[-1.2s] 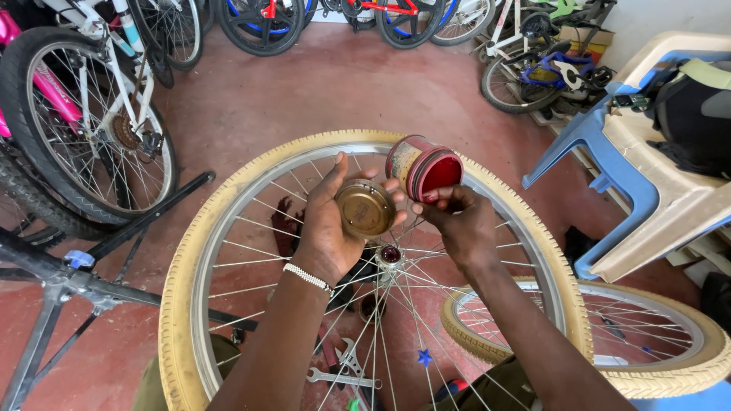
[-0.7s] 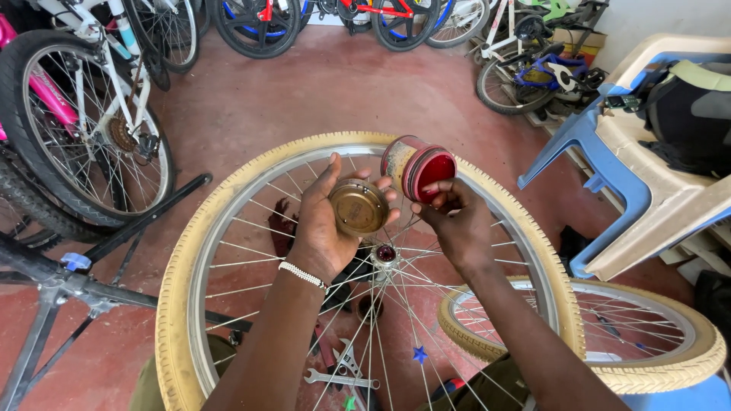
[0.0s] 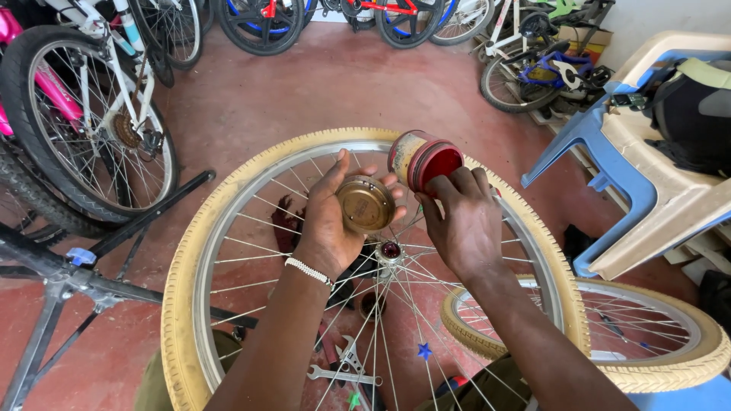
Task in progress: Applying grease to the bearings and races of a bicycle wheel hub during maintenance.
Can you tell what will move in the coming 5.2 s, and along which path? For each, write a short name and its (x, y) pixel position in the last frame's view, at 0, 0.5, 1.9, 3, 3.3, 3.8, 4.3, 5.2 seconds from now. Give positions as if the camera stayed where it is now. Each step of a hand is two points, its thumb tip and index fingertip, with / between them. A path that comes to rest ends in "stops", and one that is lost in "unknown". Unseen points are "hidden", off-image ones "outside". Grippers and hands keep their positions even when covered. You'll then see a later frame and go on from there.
left hand: (342, 149)/(370, 167) (342, 147)/(370, 166) (331, 155)/(370, 183) (331, 155)/(372, 185) (333, 155)/(369, 184) (331, 156)/(368, 184) (315, 153)/(362, 176) (307, 159)/(350, 175)
right hand: (417, 194)/(430, 192) (419, 199)/(440, 191) (390, 216)/(394, 195) (379, 216)/(388, 210) (380, 216)/(390, 204) (387, 212)/(391, 205) (413, 216)/(407, 205) (412, 294)/(394, 252)

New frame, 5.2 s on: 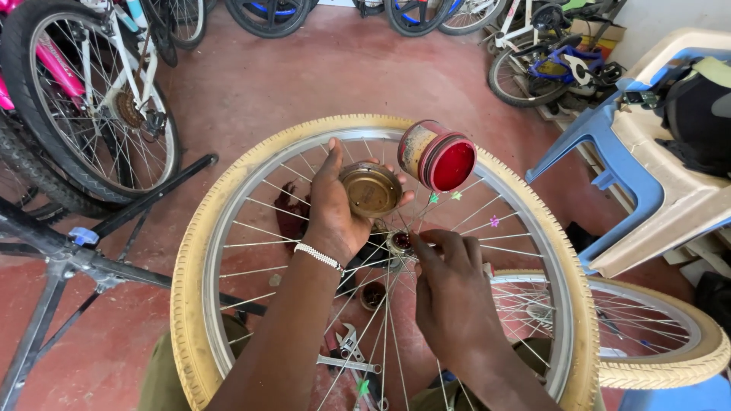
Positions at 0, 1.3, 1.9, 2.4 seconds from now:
right hand: (427, 280)/(411, 237) (435, 279)/(427, 242) (435, 281)/(413, 239) (439, 277)/(404, 236)

